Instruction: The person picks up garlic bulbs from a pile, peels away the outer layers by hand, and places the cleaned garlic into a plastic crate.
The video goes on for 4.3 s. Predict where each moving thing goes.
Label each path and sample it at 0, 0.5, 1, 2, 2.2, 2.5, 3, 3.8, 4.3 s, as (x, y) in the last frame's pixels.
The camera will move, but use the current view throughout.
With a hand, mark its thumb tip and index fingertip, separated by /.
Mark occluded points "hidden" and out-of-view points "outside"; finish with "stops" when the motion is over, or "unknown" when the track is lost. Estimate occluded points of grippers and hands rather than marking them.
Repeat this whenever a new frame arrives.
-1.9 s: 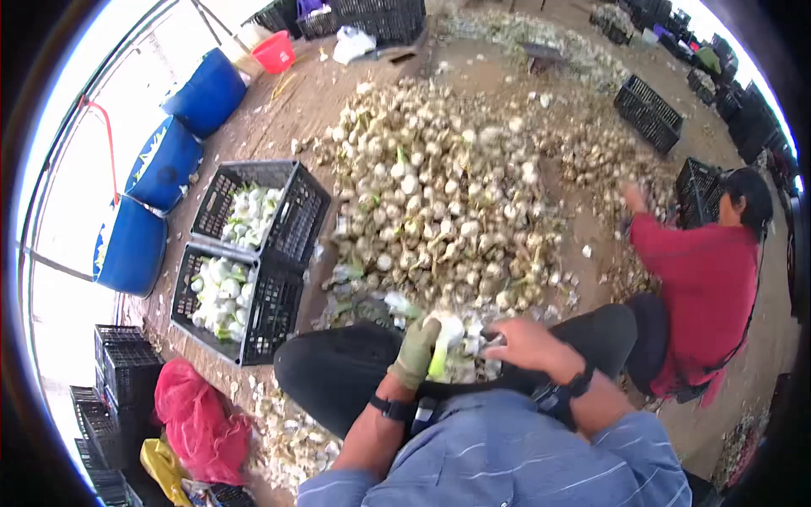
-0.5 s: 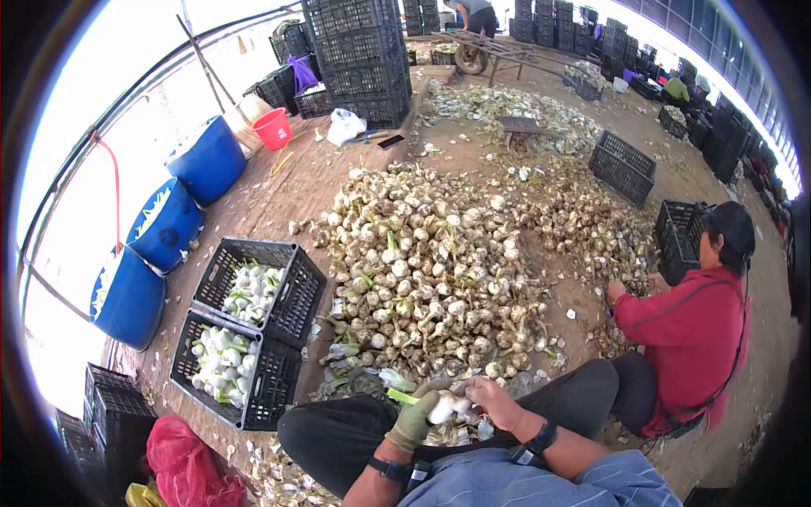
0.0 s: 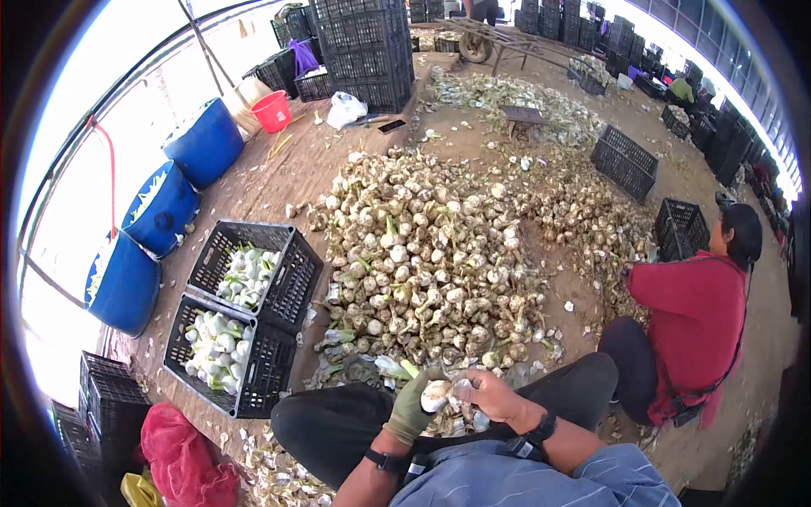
garlic bulb: (435, 394) (418, 392) (420, 380) (416, 377) (417, 375) (417, 377) (413, 379) hidden hidden
left hand: (445, 395)/(440, 374) (415, 381)/(429, 372) (411, 374)/(421, 359) (406, 372)/(412, 357) (404, 372)/(411, 356) (401, 374)/(411, 357) (398, 377)/(407, 358) (310, 300)/(318, 296) (419, 343)/(397, 325)
right hand: (455, 388)/(451, 389) (491, 389)/(475, 391) (431, 390)/(439, 374) (432, 386)/(435, 373) (431, 382)/(436, 377) (453, 365)/(456, 362) (430, 368)/(430, 368) (475, 345)/(480, 328) (434, 319)/(438, 325)

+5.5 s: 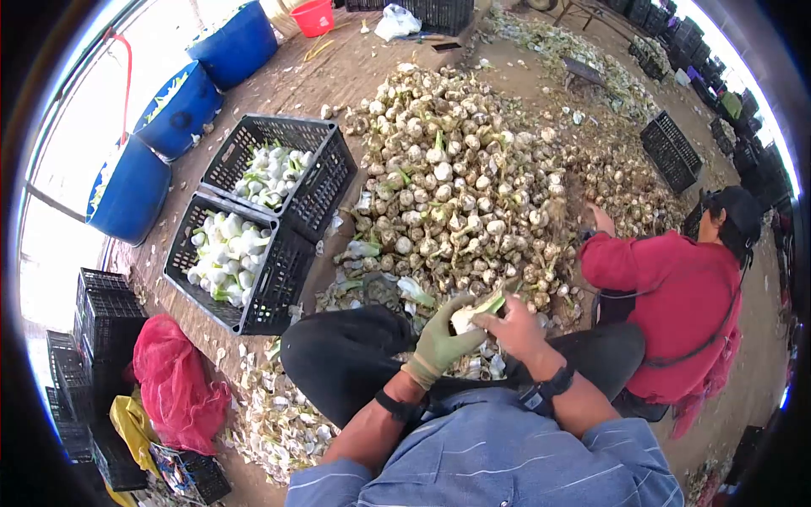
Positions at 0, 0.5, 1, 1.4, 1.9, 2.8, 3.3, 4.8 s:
garlic bulb: (466, 318) (463, 328) (463, 337) (445, 324) (458, 336) (470, 330) (423, 287) hidden
left hand: (477, 331)/(473, 300) (458, 312)/(476, 314) (451, 326)/(476, 315) (432, 308)/(459, 308) (451, 316)/(462, 318) (482, 345)/(478, 303) (431, 287)/(423, 261) (503, 306)/(489, 281)
right hand: (478, 315)/(481, 302) (477, 328)/(476, 316) (499, 325)/(493, 316) (493, 355)/(491, 329) (471, 338)/(475, 331) (487, 330)/(485, 325) (503, 292)/(500, 290) (503, 288)/(498, 280)

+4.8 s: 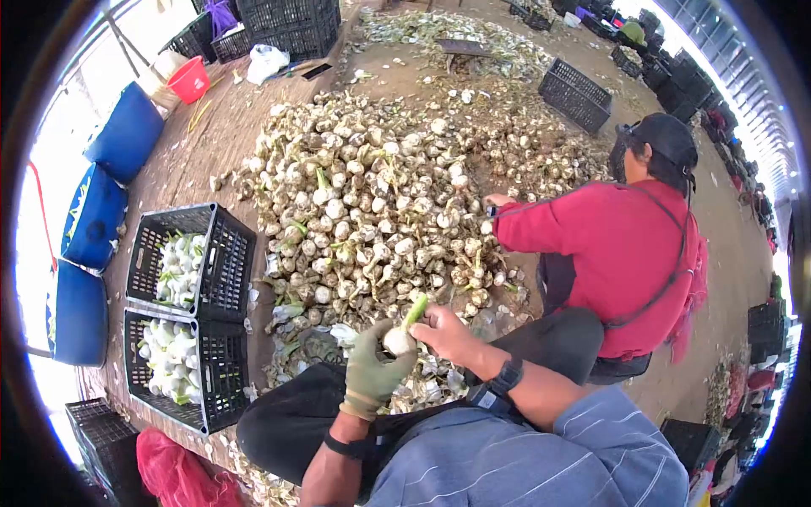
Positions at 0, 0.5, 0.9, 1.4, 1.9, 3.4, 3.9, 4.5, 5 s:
garlic bulb: (400, 338) (396, 365) (385, 362) (391, 380) (374, 379) (378, 367) (241, 360) hidden hidden
left hand: (413, 349)/(393, 326) (402, 378)/(396, 349) (392, 369)/(388, 341) (369, 376)/(403, 360) (345, 367)/(381, 360) (363, 364)/(378, 347) (238, 366)/(247, 349) (246, 307)/(262, 291) (339, 299)/(337, 291)
right hand: (409, 328)/(404, 319) (416, 354)/(404, 343) (398, 364)/(399, 351) (409, 357)/(407, 348) (414, 377)/(412, 356) (455, 366)/(445, 359) (401, 370)/(396, 349) (448, 301)/(452, 294) (409, 327)/(404, 313)

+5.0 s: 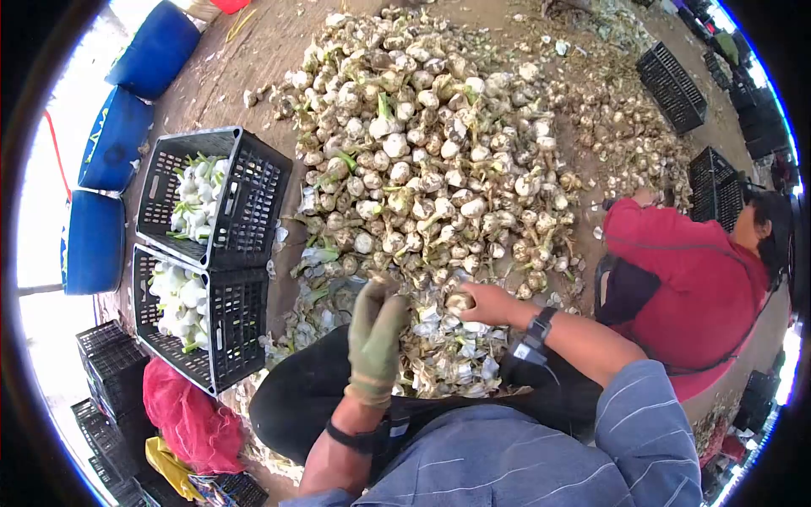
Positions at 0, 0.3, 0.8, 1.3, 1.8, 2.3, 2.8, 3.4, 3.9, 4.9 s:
garlic bulb: (459, 302) (437, 338) (462, 379) (459, 390) (466, 391) (459, 405) (462, 422) (451, 408) (441, 382) (409, 378)
left hand: (394, 298)/(391, 280) (440, 354)/(437, 318) (468, 393)/(445, 366) (468, 408)/(448, 375) (477, 414)/(463, 365) (443, 406)/(472, 389) (452, 429)/(480, 398) (456, 416)/(464, 393) (447, 384)/(445, 350) (394, 353)/(420, 365)
right hand: (462, 316)/(459, 294) (460, 363)/(454, 319) (477, 375)/(470, 360) (478, 386)/(466, 373) (484, 403)/(480, 373) (487, 410)/(488, 382) (532, 335)/(529, 332) (472, 417)/(479, 407) (461, 403)/(465, 394) (462, 415)/(476, 390)

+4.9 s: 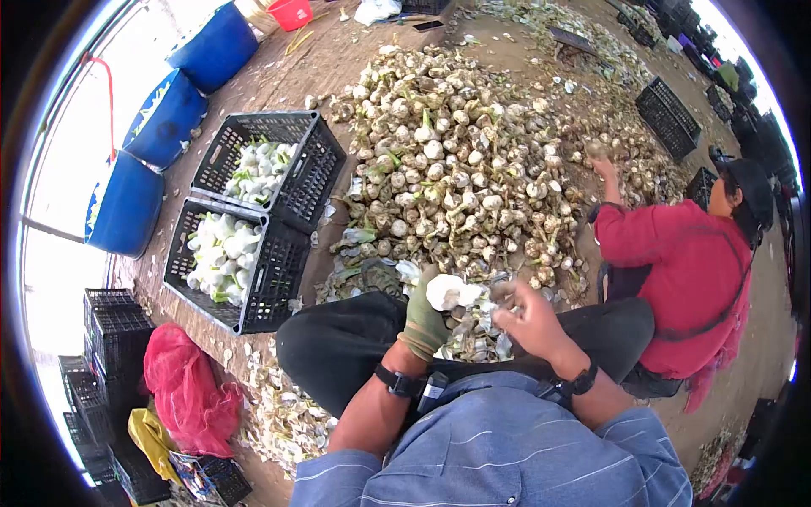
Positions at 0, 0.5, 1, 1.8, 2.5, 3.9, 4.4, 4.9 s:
garlic bulb: (444, 292) (371, 263) hidden hidden hidden hidden hidden hidden
garlic bulb: hidden hidden hidden (465, 241) (473, 286) (459, 294) (460, 296) (466, 307)
left hand: (434, 268)/(454, 279) (335, 252)/(357, 249) (253, 207)/(287, 194) (448, 240)/(431, 210) (476, 306)/(459, 272) (453, 301)/(467, 273) (455, 296)/(464, 278) (471, 309)/(477, 289)
right hand: (489, 318)/(500, 301) (450, 343)/(455, 339) (528, 286)/(532, 286) (474, 239)/(471, 239) (488, 284)/(481, 269) (508, 261)/(508, 261) (502, 302)/(498, 283) (491, 303)/(491, 298)

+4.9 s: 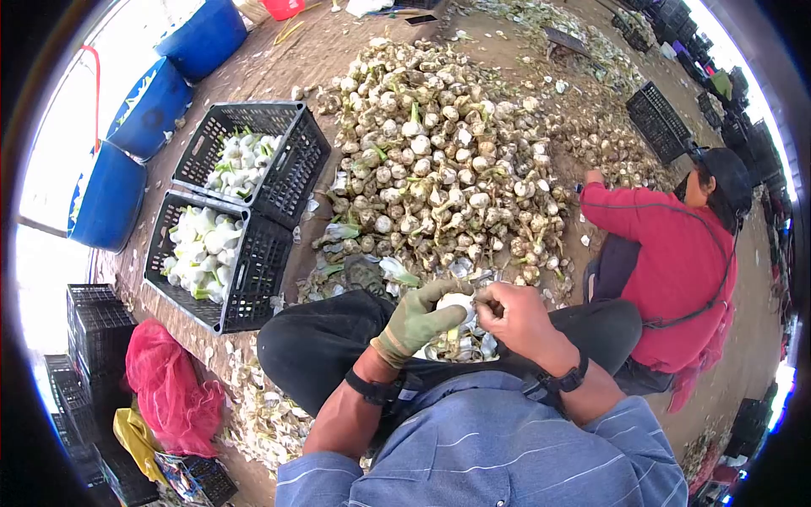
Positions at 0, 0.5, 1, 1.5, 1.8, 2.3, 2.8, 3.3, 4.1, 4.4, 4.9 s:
garlic bulb: (455, 309) (457, 305) (466, 289) (446, 288) (468, 286) (460, 279) (259, 238) hidden hidden hidden hidden
garlic bulb: hidden hidden hidden hidden hidden hidden hidden hidden hidden (455, 268) (470, 291)
left hand: (461, 311)/(466, 290) (461, 305)/(465, 289) (454, 295)/(461, 270) (453, 304)/(458, 273) (454, 280)/(466, 269) (460, 284)/(469, 274) (274, 249)/(278, 239) (304, 197)/(315, 185) (378, 206)/(371, 186) (461, 279)/(449, 255) (477, 304)/(474, 277)
right hand: (481, 306)/(481, 301) (480, 312)/(482, 295) (486, 290)/(482, 290) (511, 304)/(504, 303) (473, 311)/(489, 300) (506, 277)/(506, 271) (480, 306)/(483, 301) (497, 266)/(502, 266) (465, 280)/(465, 280) (468, 260)/(462, 261) (489, 287)/(478, 278)

